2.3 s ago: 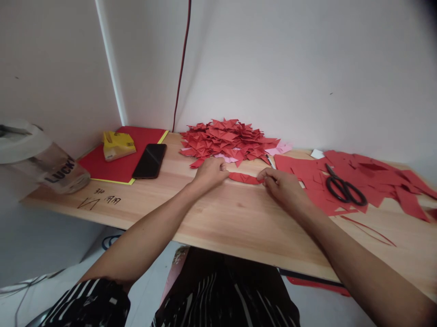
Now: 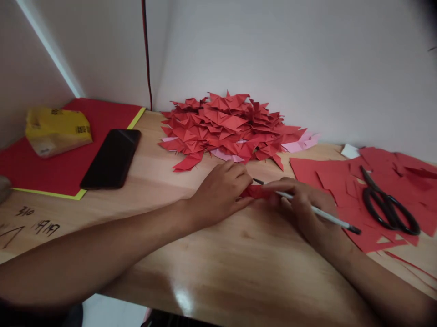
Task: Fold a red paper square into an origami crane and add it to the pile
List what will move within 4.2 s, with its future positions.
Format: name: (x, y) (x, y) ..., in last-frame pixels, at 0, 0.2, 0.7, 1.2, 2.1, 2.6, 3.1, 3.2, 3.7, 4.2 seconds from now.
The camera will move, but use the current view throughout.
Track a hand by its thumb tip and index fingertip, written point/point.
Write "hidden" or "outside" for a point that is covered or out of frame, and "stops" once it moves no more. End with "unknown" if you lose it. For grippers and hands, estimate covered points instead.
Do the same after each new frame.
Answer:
white pen with black ends: (307, 207) (313, 202) (312, 217) (305, 217) (304, 218) stops
left hand: (257, 199)/(249, 190) (255, 196)/(249, 191) (251, 194)/(248, 195) (250, 193)/(251, 197) (251, 193)/(251, 198) stops
right hand: (294, 190)/(266, 191) (280, 189)/(272, 195) (273, 197)/(266, 198) (271, 197)/(264, 198) stops

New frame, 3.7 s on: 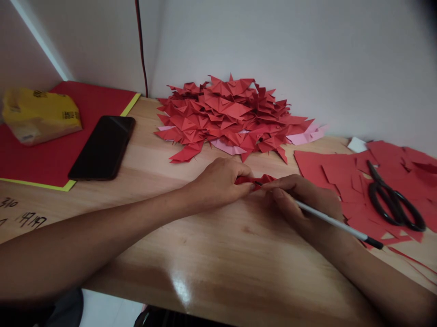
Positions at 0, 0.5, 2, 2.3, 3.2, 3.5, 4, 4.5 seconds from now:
white pen with black ends: (318, 214) (317, 214) (317, 214) (317, 214) (327, 216) (324, 214) stops

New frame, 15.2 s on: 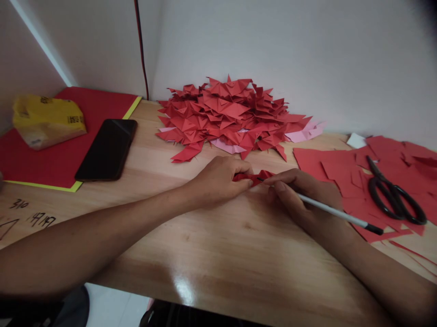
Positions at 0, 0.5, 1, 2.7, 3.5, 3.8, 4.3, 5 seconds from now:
red origami crane: (255, 178) (255, 178) (258, 172) (256, 166) (259, 175) (257, 180) (261, 176) (260, 166)
white pen with black ends: (319, 205) (321, 205) (321, 205) (288, 198) (262, 189) stops
left hand: (251, 182)/(250, 188) (250, 182)/(249, 188) (254, 179)/(249, 186) (248, 171)/(245, 179) (249, 179)/(246, 187) (249, 183)/(249, 190) (247, 173)/(256, 171) (245, 161)/(237, 162)
right hand: (274, 183)/(268, 186) (277, 182)/(269, 183) (276, 182)/(269, 183) (269, 183)/(256, 175) (304, 164)/(278, 159) (273, 176)/(267, 173) (278, 170)/(268, 169) (283, 161)/(280, 170)

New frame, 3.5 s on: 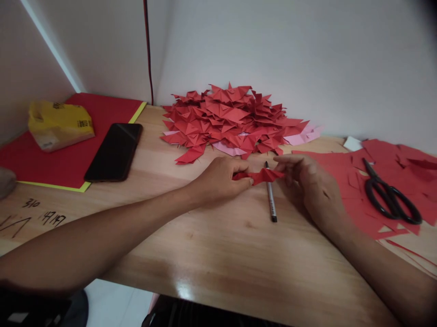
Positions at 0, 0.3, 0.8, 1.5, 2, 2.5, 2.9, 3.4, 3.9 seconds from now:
red origami crane: (259, 176) (258, 181) (261, 178) (260, 167) (230, 113) (227, 93) (198, 93) hidden hidden
left hand: (250, 180)/(247, 188) (250, 184)/(250, 191) (248, 174)/(256, 173) (246, 162)/(238, 164) (230, 102)/(223, 106) (222, 85)/(223, 88) (190, 83)/(190, 89) (177, 93)/(179, 84) (258, 195)/(266, 190)
right hand: (302, 165)/(277, 160) (273, 177)/(267, 175) (277, 171)/(268, 171) (282, 162)/(280, 171) (284, 162)/(279, 174) (282, 163)/(278, 175) (279, 163)/(275, 174) (282, 162)/(277, 174) (404, 122)/(374, 128)

